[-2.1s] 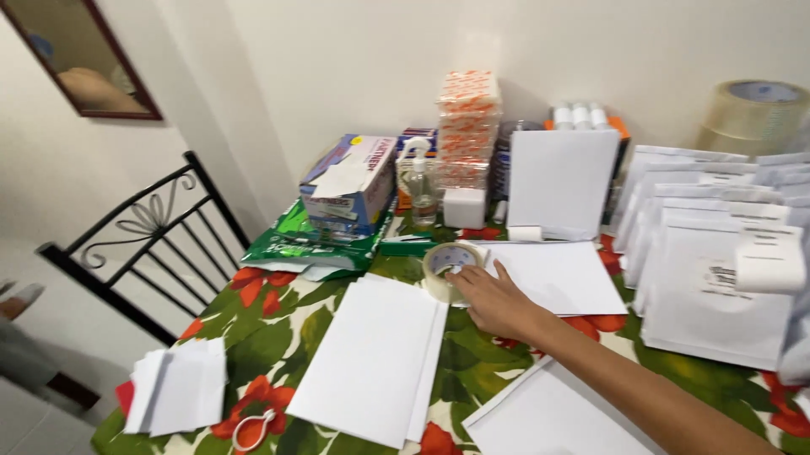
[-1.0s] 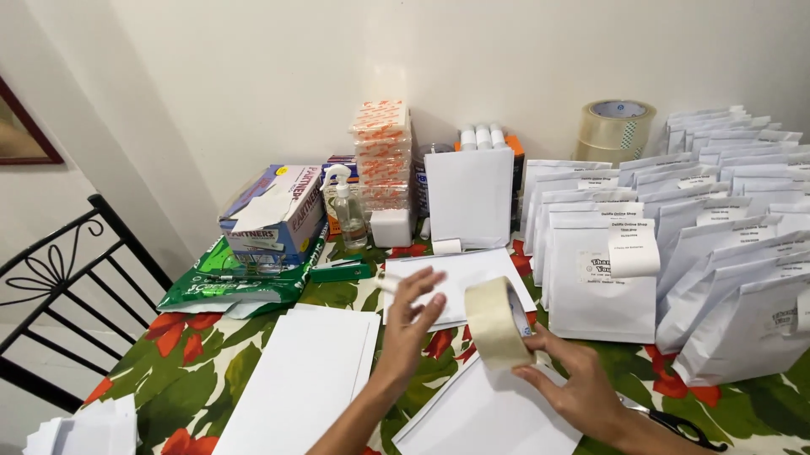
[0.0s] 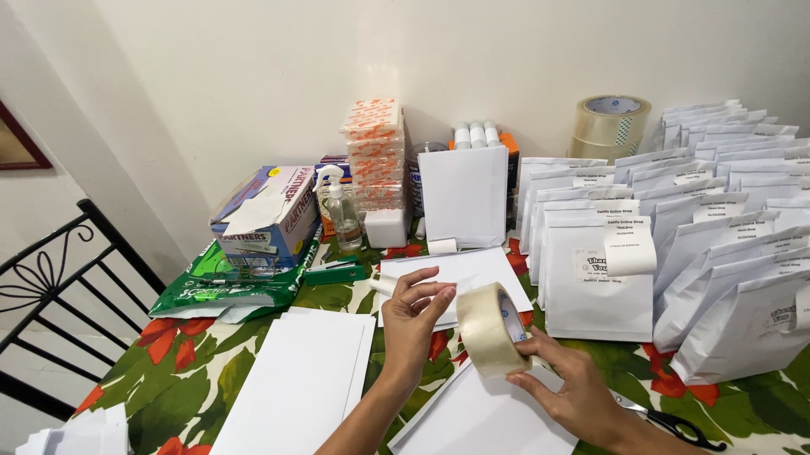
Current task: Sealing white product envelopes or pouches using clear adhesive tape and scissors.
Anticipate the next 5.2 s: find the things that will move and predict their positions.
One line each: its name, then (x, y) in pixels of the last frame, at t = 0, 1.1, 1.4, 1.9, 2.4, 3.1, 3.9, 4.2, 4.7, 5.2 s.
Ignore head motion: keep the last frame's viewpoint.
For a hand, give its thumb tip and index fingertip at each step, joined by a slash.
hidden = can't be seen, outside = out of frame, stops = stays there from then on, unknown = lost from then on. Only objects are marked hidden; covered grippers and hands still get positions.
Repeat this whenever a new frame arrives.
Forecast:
clear tape roll: (492, 329) (461, 334) (466, 339) (469, 343) (476, 341) stops
black-handled scissors: (653, 417) (653, 417) (653, 417) (653, 417) (653, 417) (653, 417) (653, 417) (639, 416) stops
left hand: (453, 289)/(454, 286) (438, 256)/(436, 255) (440, 264)/(444, 264) (447, 274)/(450, 263) (450, 273)/(456, 267) (459, 292)/(467, 263) (443, 301)/(469, 271) stops
right hand: (509, 379)/(511, 357) (463, 336)/(467, 334) (467, 338)/(471, 338) (480, 365)/(479, 357) (488, 375)/(488, 368) (564, 380)/(548, 365) (658, 416)/(649, 391) (658, 430)/(648, 387) (666, 448)/(650, 406) outside/(653, 407)

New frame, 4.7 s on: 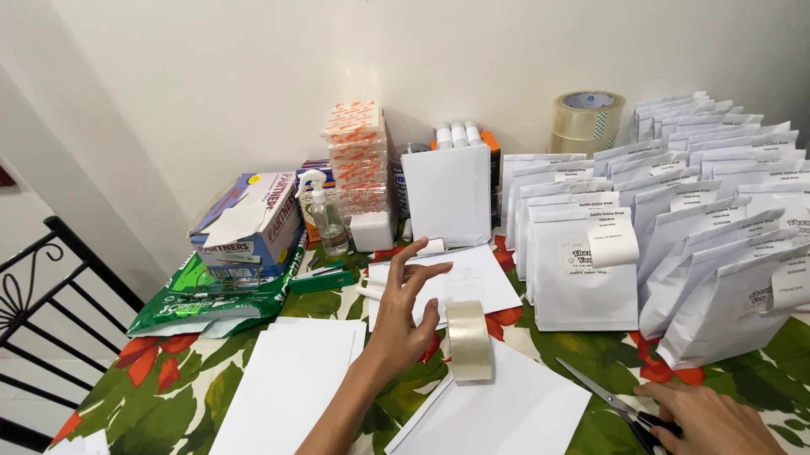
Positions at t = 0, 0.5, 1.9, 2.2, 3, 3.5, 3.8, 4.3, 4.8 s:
black-handled scissors: (625, 409) (628, 411) (637, 370) (623, 352) (581, 339) (565, 361) (580, 330) (582, 293) (532, 274)
right hand: (655, 432)/(638, 392) (649, 442)/(641, 393) (689, 400)/(655, 353) (668, 391)/(640, 331) (614, 381)/(596, 327) (615, 393)/(578, 341) (622, 372)/(595, 314) (621, 338)/(596, 277) (586, 302)/(547, 260)

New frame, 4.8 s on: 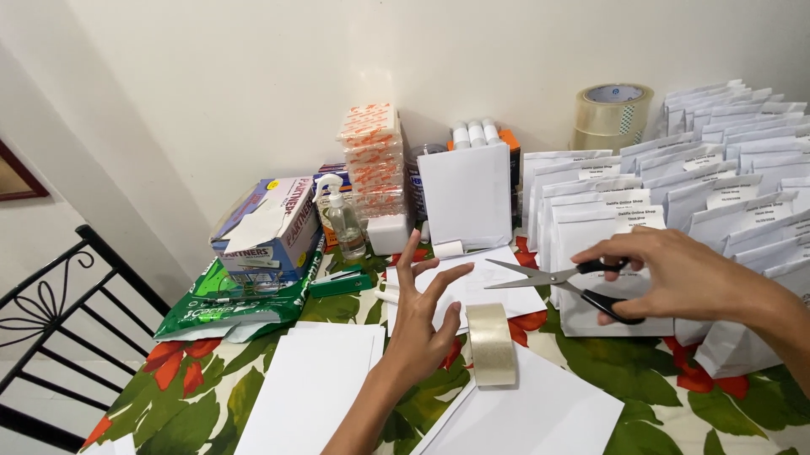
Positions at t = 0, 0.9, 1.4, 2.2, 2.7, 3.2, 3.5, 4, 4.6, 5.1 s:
black-handled scissors: (561, 279) (542, 274) (542, 273) (538, 274) (538, 273) (540, 275) (543, 275) (544, 277) (544, 281) (542, 261)
left hand: (455, 303)/(473, 270) (452, 303)/(470, 272) (454, 303)/(470, 271) (454, 305)/(470, 271) (453, 306)/(469, 272) (454, 304)/(470, 271) (455, 303)/(470, 272) (454, 295)/(451, 252) (472, 287)/(451, 255) (473, 281)/(436, 247)
right hand: (618, 307)/(574, 262) (587, 300)/(547, 262) (588, 296)/(548, 261) (587, 291)/(544, 264) (588, 287)/(544, 264) (589, 288)/(547, 266) (592, 284)/(550, 265) (596, 284)/(553, 266) (597, 288)/(552, 269) (583, 298)/(551, 250)

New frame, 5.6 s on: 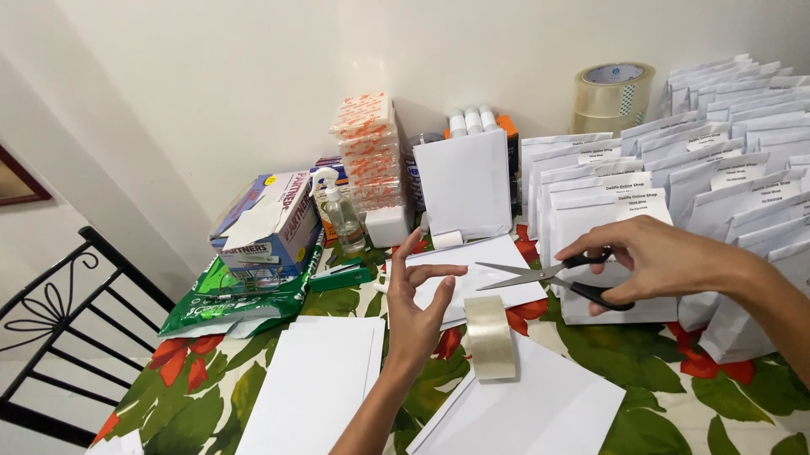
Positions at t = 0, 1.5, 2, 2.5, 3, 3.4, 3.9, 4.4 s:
black-handled scissors: (551, 274) (535, 268) (535, 269) (538, 271) (540, 274) (531, 250) (553, 266) (534, 267)
left hand: (452, 275)/(420, 229) (443, 274)/(412, 229) (444, 273)/(412, 229) (450, 280)/(405, 229) stops
right hand: (607, 295)/(556, 262) (582, 281)/(538, 257) (583, 276)/(544, 259) (590, 276)/(548, 259) (591, 281)/(549, 260) (583, 285)/(540, 251) (601, 293)/(559, 257) (577, 287)/(537, 256)

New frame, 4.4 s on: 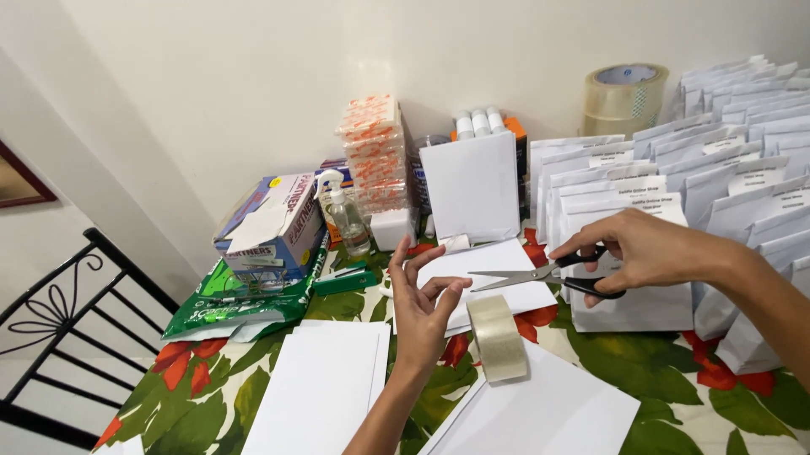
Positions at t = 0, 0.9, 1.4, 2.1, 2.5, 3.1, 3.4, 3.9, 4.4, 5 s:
black-handled scissors: (544, 274) (542, 276) (545, 278) (550, 282) (550, 286) (547, 285) (553, 270) (549, 290) (536, 288) (538, 289)
left hand: (456, 283)/(409, 237) (444, 281)/(410, 237) (444, 280)/(409, 236) (465, 289)/(402, 236) (468, 297)/(412, 231) (463, 296)/(405, 235) (462, 295)/(397, 235) (459, 295)/(392, 237) stops
right hand: (590, 296)/(547, 262) (592, 286)/(546, 265) (591, 285)/(547, 267) (601, 289)/(558, 271) (602, 292)/(559, 273) (598, 297)/(555, 271) (614, 297)/(561, 259) (598, 312)/(551, 278) (581, 310)/(541, 276) (584, 302)/(543, 276)

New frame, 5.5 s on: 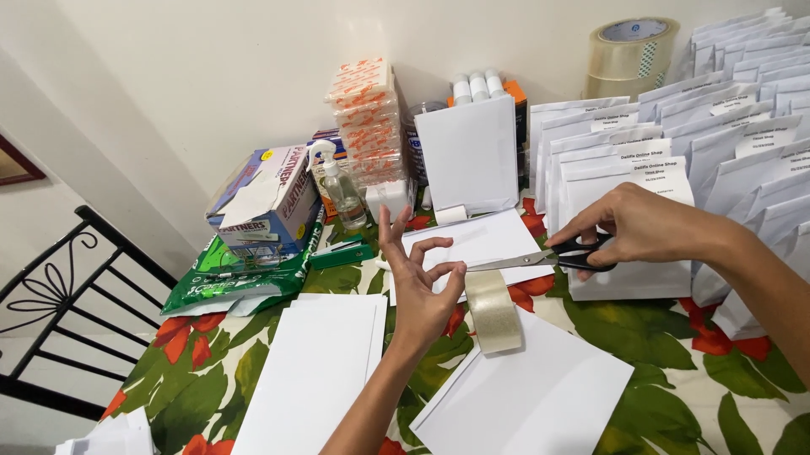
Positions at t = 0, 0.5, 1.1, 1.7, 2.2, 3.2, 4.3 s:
clear tape roll: (494, 312) (494, 312) (494, 312) (484, 312) (463, 314) (355, 298) (355, 298)
black-handled scissors: (542, 258) (542, 256) (689, 351) (681, 372) stops
white paper envelope: (525, 387) (525, 387) (525, 387) (525, 387) (525, 387) (525, 387) (536, 429)
left hand: (460, 263)/(385, 206) (483, 279)/(394, 203) (503, 302)/(430, 214) (349, 284)/(347, 243) (281, 306)/(287, 257) (305, 327)/(301, 267) (462, 359)/(393, 297)
right hand: (587, 263)/(549, 247) (590, 262)/(550, 241) (713, 392)/(746, 384) (517, 353)/(515, 322) (429, 353)/(453, 353) (424, 281)/(415, 284) (535, 386)/(532, 301)

